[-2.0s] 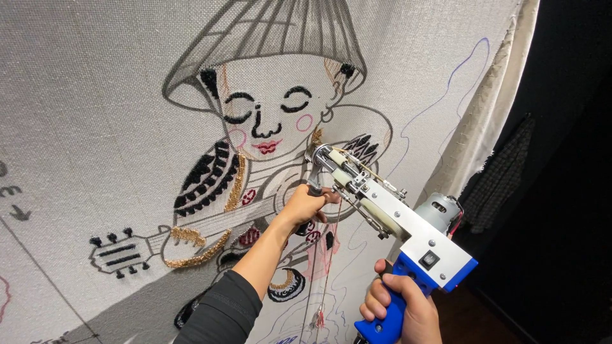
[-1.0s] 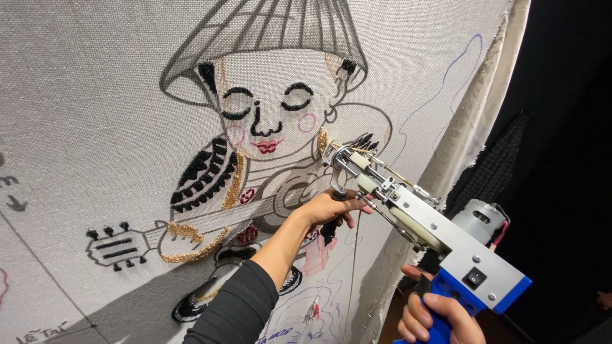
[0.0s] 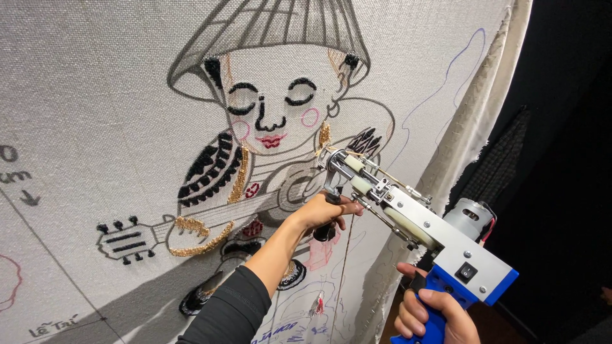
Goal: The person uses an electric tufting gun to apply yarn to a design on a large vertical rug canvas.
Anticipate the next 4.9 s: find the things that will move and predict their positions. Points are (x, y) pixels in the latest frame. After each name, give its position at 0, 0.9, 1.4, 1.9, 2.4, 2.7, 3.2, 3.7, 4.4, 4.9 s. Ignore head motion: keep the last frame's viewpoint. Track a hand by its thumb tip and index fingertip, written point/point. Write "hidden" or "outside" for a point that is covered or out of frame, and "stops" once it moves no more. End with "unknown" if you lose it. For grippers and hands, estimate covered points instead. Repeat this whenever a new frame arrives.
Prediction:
blue and silver electric tufting gun: (435, 232) (405, 207) (416, 207) (469, 241) (470, 243) (472, 243) (468, 242) (468, 248) (449, 243) (438, 238)
left hand: (358, 207)/(360, 211) (337, 180)/(335, 183) (339, 180)/(342, 174) (379, 198)/(380, 202) (331, 149)/(318, 146) (325, 140)/(319, 144) (328, 146)/(317, 143) (332, 160)/(327, 161) (356, 206)/(351, 189) (359, 210)/(359, 214)
right hand: (425, 293)/(403, 270) (387, 256)/(377, 249) (400, 255)/(382, 242) (463, 300)/(432, 270) (467, 300)/(436, 270) (470, 295)/(438, 270) (463, 301)/(434, 272) (463, 310)/(435, 280) (446, 304)/(417, 278) (435, 297)/(408, 274)

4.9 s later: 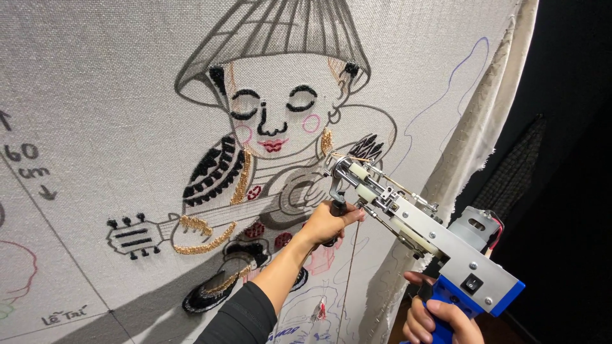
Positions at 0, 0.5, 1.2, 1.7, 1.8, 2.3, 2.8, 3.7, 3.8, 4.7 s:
blue and silver electric tufting gun: (440, 243) (438, 241) (440, 240) (440, 237) (440, 236) (447, 237) (449, 238) (424, 220) (417, 216) (409, 209)
left hand: (361, 214)/(361, 218) (358, 218)/(357, 219) (356, 216)/(356, 217) (355, 214)/(354, 217) (355, 214)/(355, 217) (358, 216)/(357, 218) (358, 216)/(357, 218) (347, 206)/(347, 209) (341, 202)/(343, 204) (335, 182)/(329, 188)
right hand: (435, 302)/(409, 278) (432, 300)/(409, 278) (435, 297)/(412, 277) (435, 295)/(410, 274) (435, 295)/(410, 273) (442, 297)/(413, 274) (442, 297)/(416, 276) (414, 274)/(394, 255) (403, 268)/(383, 250) (388, 256)/(378, 248)

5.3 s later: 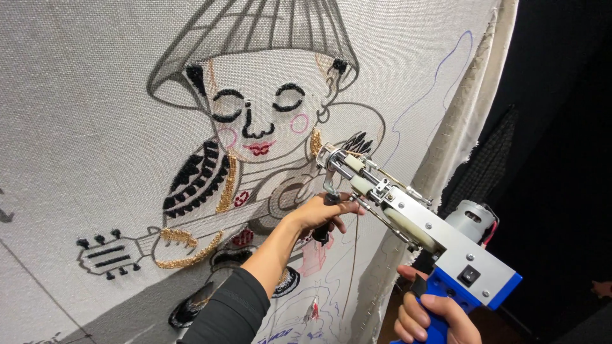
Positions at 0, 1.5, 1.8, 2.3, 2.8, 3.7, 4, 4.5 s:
blue and silver electric tufting gun: (436, 235) (438, 245) (435, 242) (431, 236) (409, 223) (402, 208) (414, 212) (449, 241)
left hand: (355, 207)/(362, 203) (354, 222)/(351, 208) (355, 219)/(354, 217) (350, 216)/(348, 216) (336, 207)/(335, 208) (324, 186)/(320, 193) (332, 191)/(332, 190) (365, 209)/(367, 213)
right hand: (429, 298)/(402, 272) (432, 310)/(408, 284) (429, 305)/(404, 280) (426, 300)/(400, 275) (399, 281)/(378, 259) (385, 259)/(375, 252) (398, 265)/(379, 249) (443, 305)/(414, 279)

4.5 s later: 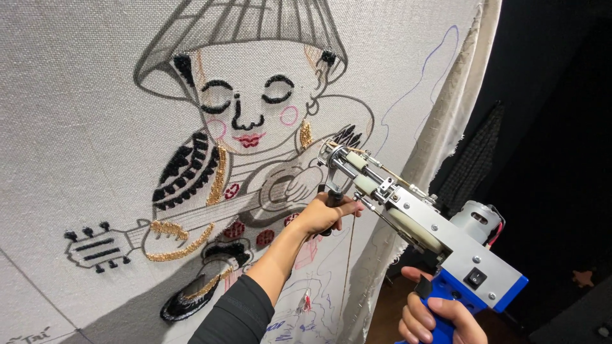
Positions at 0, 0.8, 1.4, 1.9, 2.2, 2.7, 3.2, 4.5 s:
blue and silver electric tufting gun: (441, 236) (427, 232) (393, 208) (397, 202) (399, 200) (432, 218) (440, 234) (415, 217)
left hand: (358, 206)/(360, 210) (348, 216)/(346, 216) (319, 194)/(322, 192) (317, 184)/(320, 184) (319, 181)/(322, 182) (350, 196)/(353, 203) (354, 212)/(357, 213) (340, 200)/(339, 205)
right hand: (435, 299)/(406, 274) (423, 296)/(396, 273) (381, 263)/(361, 244) (382, 254)/(371, 245) (386, 252)/(374, 243) (428, 282)/(398, 259) (440, 300)/(408, 271) (409, 277)/(385, 253)

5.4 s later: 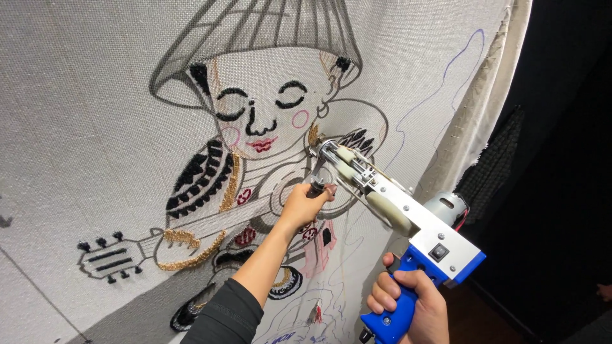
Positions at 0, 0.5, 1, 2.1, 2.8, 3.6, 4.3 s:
blue and silver electric tufting gun: (413, 216) (443, 235) (453, 254) (277, 236) (271, 245) (278, 251) (279, 259)
left hand: (332, 193)/(332, 196) (361, 205)/(357, 191) (358, 226)/(363, 233) (214, 302)/(217, 291) (213, 315)/(214, 308) (214, 319)/(215, 309) (216, 320)/(220, 313)
right hand: (401, 272)/(387, 261) (440, 300)/(409, 272) (476, 307)/(436, 292) (341, 161)/(340, 160) (332, 162)/(337, 156) (343, 156)/(343, 157) (341, 162)/(344, 161)

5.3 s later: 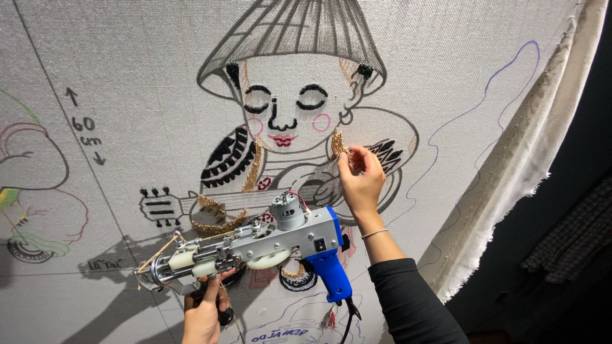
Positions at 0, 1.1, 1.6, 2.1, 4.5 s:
blue and silver electric tufting gun: (283, 244) (286, 254) (287, 259) (292, 263) (325, 282)
left hand: (216, 273)/(221, 270) (220, 285)/(227, 282) (220, 290)/(225, 286) (223, 292)/(222, 286) (241, 286)/(244, 282)
right hand: (344, 156)/(352, 152) (340, 178)/(349, 150) (333, 183)/(346, 152) (331, 184)/(345, 151) (344, 313)/(339, 300)

